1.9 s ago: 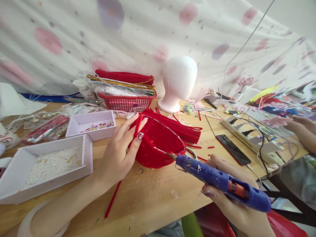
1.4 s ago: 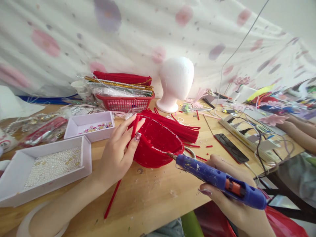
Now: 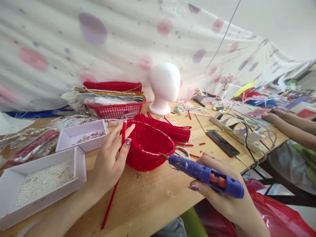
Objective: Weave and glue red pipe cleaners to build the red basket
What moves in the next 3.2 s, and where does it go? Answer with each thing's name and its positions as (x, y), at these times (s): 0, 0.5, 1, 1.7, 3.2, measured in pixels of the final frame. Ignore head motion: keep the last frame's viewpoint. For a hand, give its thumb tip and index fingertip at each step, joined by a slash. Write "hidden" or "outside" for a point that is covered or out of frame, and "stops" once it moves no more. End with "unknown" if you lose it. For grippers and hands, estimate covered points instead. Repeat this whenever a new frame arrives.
blue hot glue gun: (204, 174) (206, 174) (206, 171) (211, 164) (213, 141)
red pipe cleaner basket: (149, 146) (149, 147) (149, 146) (148, 146) (140, 159)
single red pipe cleaner: (117, 180) (117, 181) (119, 180) (120, 179) (129, 226)
left hand: (128, 140)/(136, 125) (129, 140)/(136, 125) (128, 140)/(135, 125) (126, 139)/(133, 124) (56, 202)/(127, 207)
right hand: (183, 179)/(201, 184) (186, 179)/(202, 183) (187, 177)/(202, 182) (199, 170)/(205, 172) (168, 217)/(158, 222)

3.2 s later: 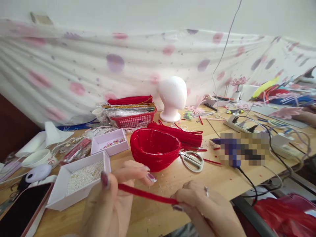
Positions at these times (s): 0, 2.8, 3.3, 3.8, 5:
single red pipe cleaner: (151, 196) (170, 153) (171, 155) stops
left hand: (113, 169)/(149, 175) (148, 151)/(154, 146) (149, 150)/(156, 145) (154, 155)/(158, 142) (151, 153)/(149, 132)

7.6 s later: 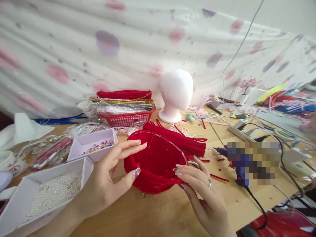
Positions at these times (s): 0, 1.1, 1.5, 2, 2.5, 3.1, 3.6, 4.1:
single red pipe cleaner: (165, 180) (162, 178) (161, 178) (160, 176) (160, 176) (158, 179) (156, 177) (155, 177)
left hand: (137, 167)/(138, 146) (134, 166)/(137, 143) (134, 166)/(136, 145) (133, 162)/(138, 144) (134, 172)/(140, 154) (138, 178)/(141, 165) (139, 174)/(139, 168) (139, 174)/(137, 171)
right hand: (184, 181)/(176, 179) (189, 180)/(171, 177) (186, 178)/(176, 173) (186, 181)/(173, 181) (187, 181)/(171, 180) (182, 184)/(170, 184) (174, 180)/(167, 182) (174, 175)/(166, 179)

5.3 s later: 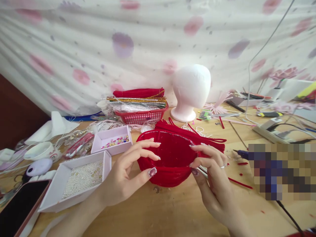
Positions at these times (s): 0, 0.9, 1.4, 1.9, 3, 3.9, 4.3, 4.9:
single red pipe cleaner: (174, 169) (174, 174) (175, 175) (174, 176) (174, 173) (174, 171) (174, 172) (175, 176)
left hand: (152, 169)/(157, 162) (151, 171)/(157, 166) (147, 172)/(155, 174) (148, 172)/(155, 176) (150, 170)/(157, 173) (149, 167)/(156, 172) (147, 164)/(158, 168) (149, 170)/(157, 167)
right hand: (196, 167)/(191, 168) (197, 170)/(190, 172) (197, 171)/(191, 175) (197, 171)/(191, 175) (195, 169)/(191, 172) (194, 170)/(191, 173) (194, 169)/(190, 172) (197, 174)/(192, 179)

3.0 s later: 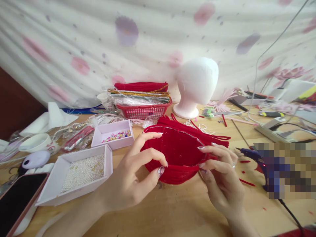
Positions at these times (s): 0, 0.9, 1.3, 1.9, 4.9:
red pipe cleaner basket: (173, 155) (174, 157) (175, 158) (177, 153) (180, 149)
single red pipe cleaner: (182, 169) (182, 167) (182, 167) (183, 172) (173, 167)
left hand: (157, 165)/(165, 168) (156, 162)/(164, 168) (154, 159)/(166, 163) (155, 165)/(165, 162) (154, 170)/(160, 151)
right hand: (203, 165)/(199, 168) (202, 166)/(199, 169) (202, 165)/(198, 168) (205, 170)/(200, 175) unknown

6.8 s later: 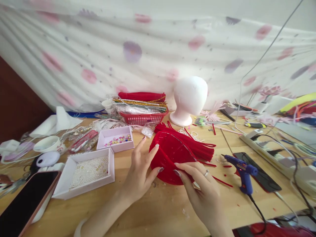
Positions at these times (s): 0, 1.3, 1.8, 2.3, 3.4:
red pipe cleaner basket: (172, 158) (173, 159) (172, 162) (171, 163) (170, 146)
single red pipe cleaner: (170, 162) (173, 162) (173, 163) (172, 162) (172, 151)
left hand: (156, 165)/(156, 146) (161, 175)/(164, 156) (163, 179)/(165, 161) (164, 180)/(166, 161) (159, 144)/(162, 146)
right hand: (181, 170)/(174, 166) (187, 168)/(180, 167) (185, 168)/(179, 167) (183, 167)/(176, 166) (181, 157)/(182, 150)

